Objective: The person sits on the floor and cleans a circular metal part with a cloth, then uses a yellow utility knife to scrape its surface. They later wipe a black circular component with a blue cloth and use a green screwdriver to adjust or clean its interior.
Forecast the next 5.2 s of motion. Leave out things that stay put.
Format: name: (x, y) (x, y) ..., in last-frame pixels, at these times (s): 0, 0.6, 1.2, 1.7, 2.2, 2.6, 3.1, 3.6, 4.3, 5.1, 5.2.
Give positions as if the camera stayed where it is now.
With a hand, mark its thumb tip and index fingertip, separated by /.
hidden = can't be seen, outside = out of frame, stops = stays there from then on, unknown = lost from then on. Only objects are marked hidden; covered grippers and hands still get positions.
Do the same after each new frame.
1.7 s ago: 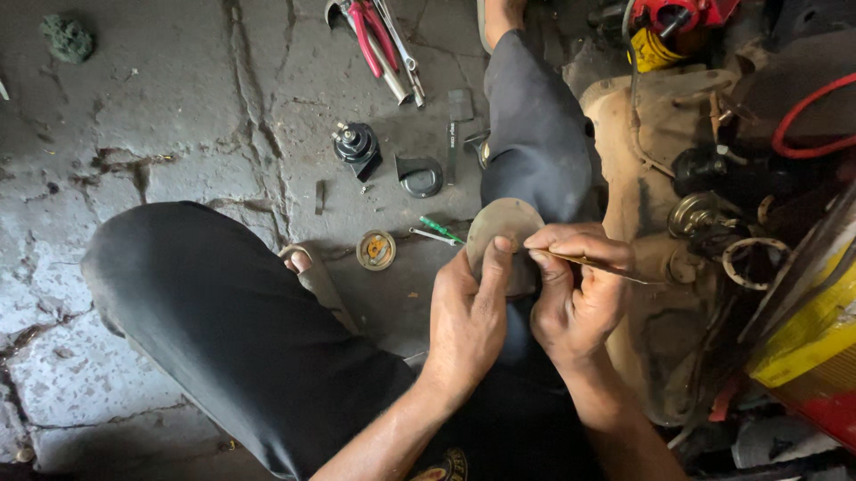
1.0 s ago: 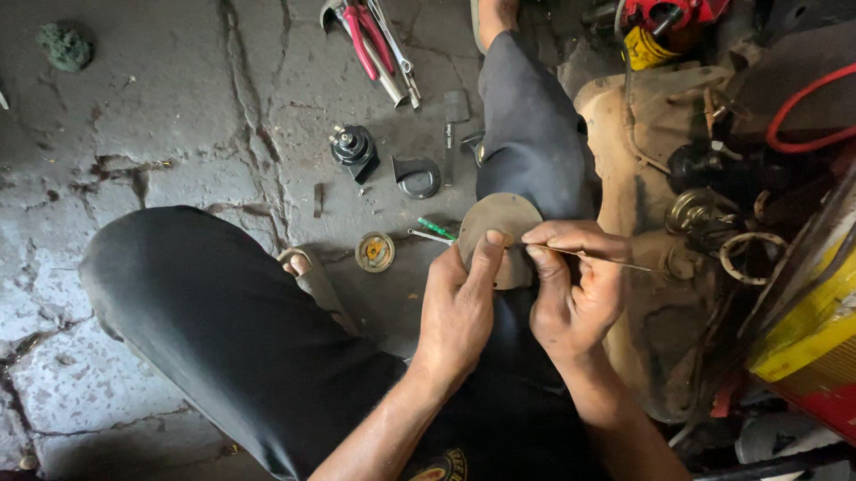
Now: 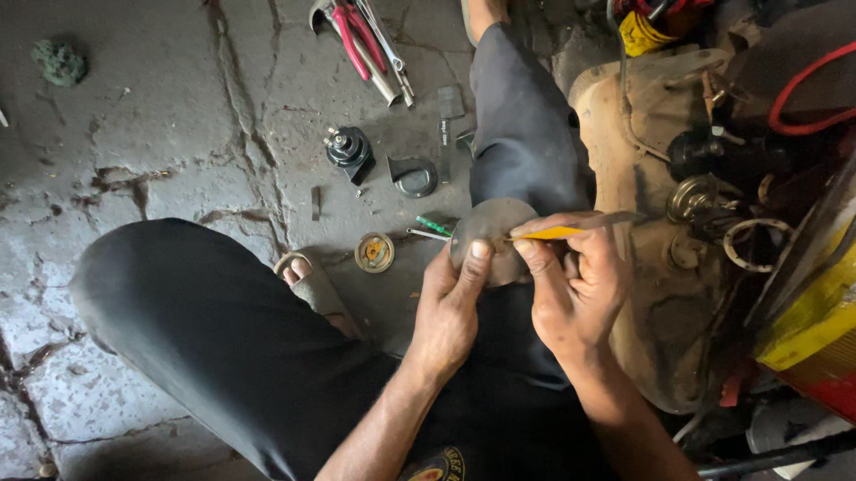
yellow utility blade: (575, 227) (578, 230) (568, 245) (595, 249) (546, 279) (535, 275) (538, 280) (533, 275) (526, 269) (532, 272) (530, 258)
left hand: (480, 245)/(504, 229) (477, 243)/(511, 225) (487, 242)/(509, 215) (477, 239)/(520, 242) (449, 229)/(509, 238) (453, 232)/(520, 234) (454, 231)/(518, 227) (457, 230)/(523, 227) (470, 240)/(505, 232) (478, 242)/(511, 233) (482, 243)/(513, 235)
right hand: (522, 234)/(538, 230) (523, 238)/(537, 230) (519, 239)/(533, 234) (547, 253)/(555, 243) (551, 311)/(557, 295) (550, 313)/(553, 281) (552, 314)/(555, 286) (549, 311)/(553, 281) (538, 310)/(544, 279) (541, 309)/(547, 272) (539, 307)/(546, 270)

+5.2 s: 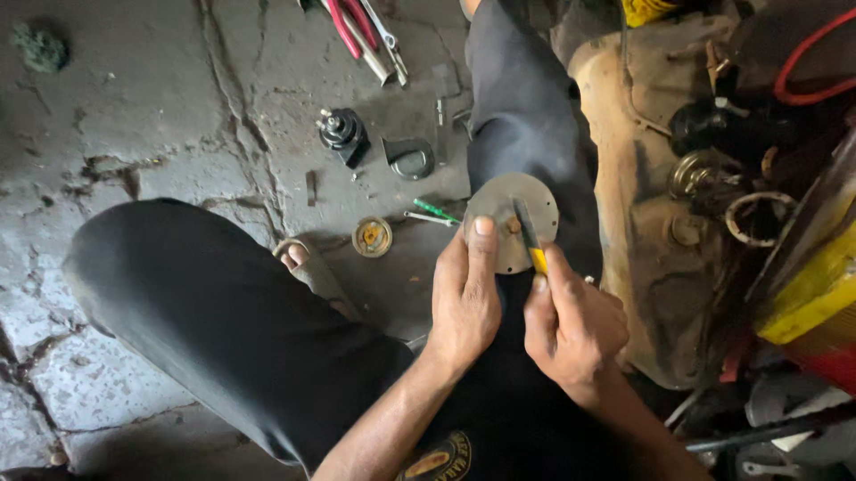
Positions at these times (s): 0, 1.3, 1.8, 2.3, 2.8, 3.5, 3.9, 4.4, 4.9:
round metal diaphragm disc: (512, 223) (515, 250) (513, 248) (513, 249) (515, 248) (463, 238) (117, 238) outside outside
yellow utility blade: (530, 238) (549, 270) (542, 260) (548, 272) (616, 259) (646, 251) (481, 187) (389, 198) (350, 198)
left hand: (480, 222)/(512, 215) (484, 193)/(516, 230) (481, 193)/(517, 245) (480, 195)/(507, 240) (469, 201)/(525, 238) (474, 246)/(477, 226) (34, 319)/(76, 192) outside outside
right hand: (539, 287)/(546, 249) (577, 287)/(570, 261) (577, 285)/(568, 256) (573, 289)/(567, 264) (631, 292)/(632, 264) (655, 283)/(652, 257) (514, 230)/(501, 204) (399, 204)/(405, 204) (361, 192)/(359, 177)

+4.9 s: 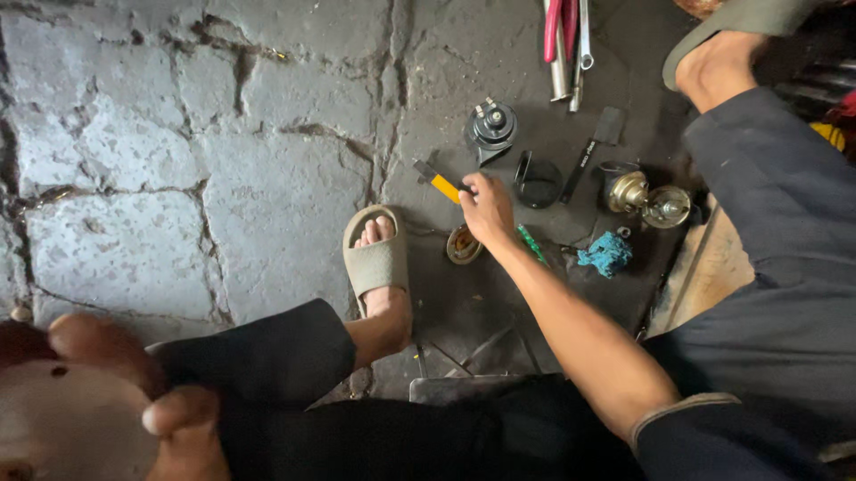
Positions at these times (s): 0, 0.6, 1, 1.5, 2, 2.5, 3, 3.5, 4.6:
round metal diaphragm disc: (67, 428) (226, 356) (493, 315) (625, 257) (708, 232) (709, 245) (657, 242) (497, 185) (531, 215)
round brass housing with orange coil: (463, 244) (463, 244) (463, 244) (463, 244) (447, 244) (496, 185) (481, 264) (462, 224) hidden
left hand: outside (122, 400)/(180, 232) (472, 306)/(461, 243) (527, 248)/(532, 222) (445, 242)/(438, 219) (485, 205)/(475, 153) (407, 216)/(455, 161) (410, 214)/(433, 97) (460, 212)/(503, 131)
right hand: (455, 183)/(461, 167) (486, 196)/(496, 161) (484, 343)/(497, 265) (592, 303)/(642, 214) (676, 281)/(751, 193) (689, 304)/(744, 179) (639, 324)/(680, 121) (512, 239)/(471, 81) (542, 271)/(525, 142)

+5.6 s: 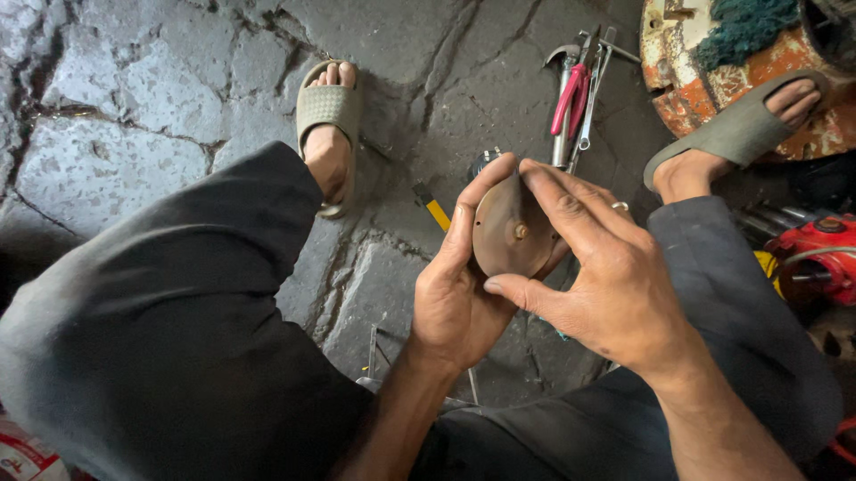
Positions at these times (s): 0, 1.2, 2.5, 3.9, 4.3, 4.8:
round metal diaphragm disc: (515, 230) (513, 232) (512, 241) (388, 182) (391, 190) (477, 223)
black circular horn cover: hidden hidden hidden (533, 231) (564, 244) (645, 197)
left hand: (451, 205)/(506, 160) (454, 206)/(507, 163) (455, 213)/(508, 167) (354, 182)/(381, 126) (360, 184)/(387, 122) (457, 196)/(483, 138)
right hand: (493, 289)/(527, 167) (493, 291)/(528, 166) (497, 290)/(520, 173) (535, 213)/(544, 202) (580, 230)/(581, 213) (729, 210)/(735, 169)

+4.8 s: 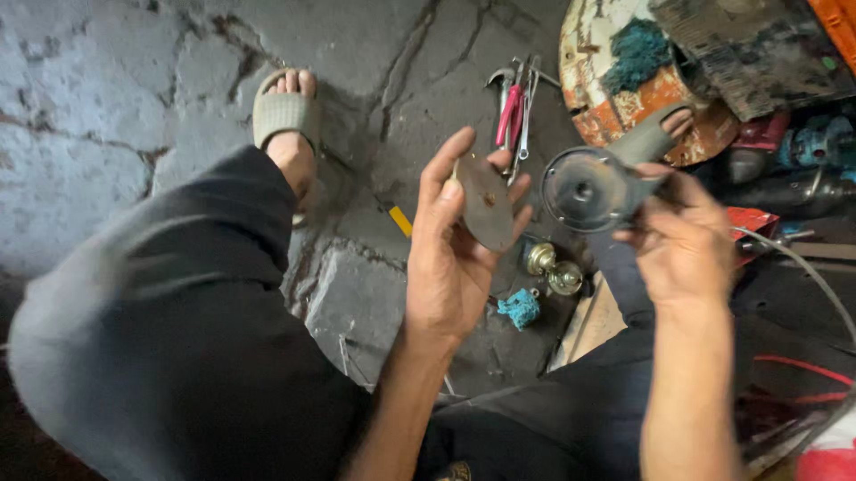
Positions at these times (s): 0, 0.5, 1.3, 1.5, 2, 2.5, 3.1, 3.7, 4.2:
round metal diaphragm disc: (486, 202) (488, 212) (424, 258) (423, 259) (431, 248) (431, 248) (431, 248) (431, 248) hidden
black circular horn cover: (593, 188) (645, 206) (636, 296) (631, 300) (615, 287) (532, 241) (508, 187) (523, 227) (515, 209)
blue cloth: (519, 309) (519, 309) (519, 309) (519, 309) (519, 309) (519, 309) (532, 283) (547, 228) (550, 228)
left hand: (450, 187)/(463, 138) (469, 208)/(461, 154) (427, 228)/(419, 241) (423, 232)/(417, 233) (442, 208)/(430, 202) (515, 182)/(551, 177) (471, 137)/(524, 124) (518, 182)/(556, 174) (499, 169)/(533, 155)
right hand: (648, 200)/(649, 167) (721, 214)/(719, 197) (690, 303)/(695, 281) (693, 312)/(701, 289) (664, 296)/(664, 275) (547, 263)/(540, 268) (558, 278)/(552, 278) (546, 255)/(542, 219) (542, 236)/(540, 179)

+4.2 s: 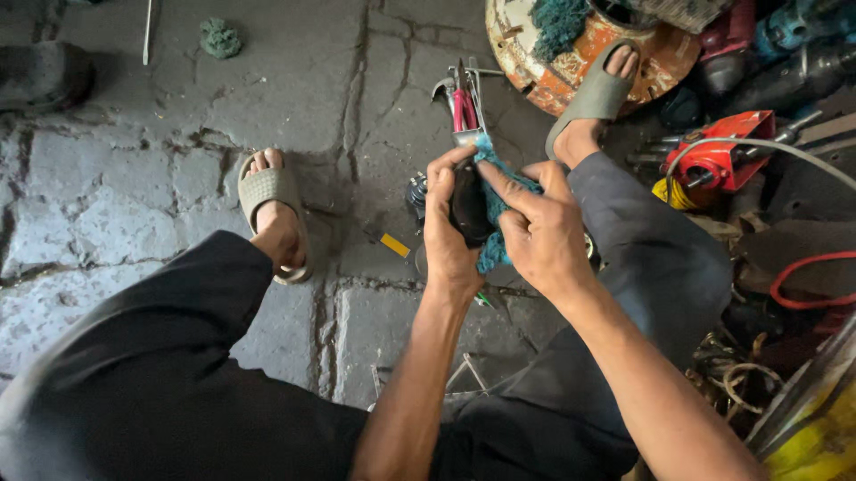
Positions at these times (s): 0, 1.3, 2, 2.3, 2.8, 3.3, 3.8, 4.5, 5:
black circular horn cover: (469, 200) (441, 192) (443, 194) (439, 198) (448, 203) (449, 203) (448, 203) (448, 205) (478, 211)
blue cloth: (498, 207) (458, 273) (479, 294) (467, 306) (485, 279) (472, 309) (476, 311) (471, 316) (528, 307)
left hand: (440, 171)/(469, 148) (405, 179)/(427, 161) (405, 174)/(427, 158) (400, 177)/(422, 159) (413, 179)/(435, 162) (416, 184)/(436, 168) (419, 188)/(438, 171) (421, 187)/(440, 168) (444, 184)/(467, 167)
right hand: (506, 216)/(479, 167) (481, 254)/(449, 203) (498, 264)/(456, 224) (487, 278)/(450, 235) (493, 269)/(463, 235) (486, 288)/(452, 250) (487, 286)/(450, 248) (483, 298)/(444, 256) (552, 282)/(529, 244)

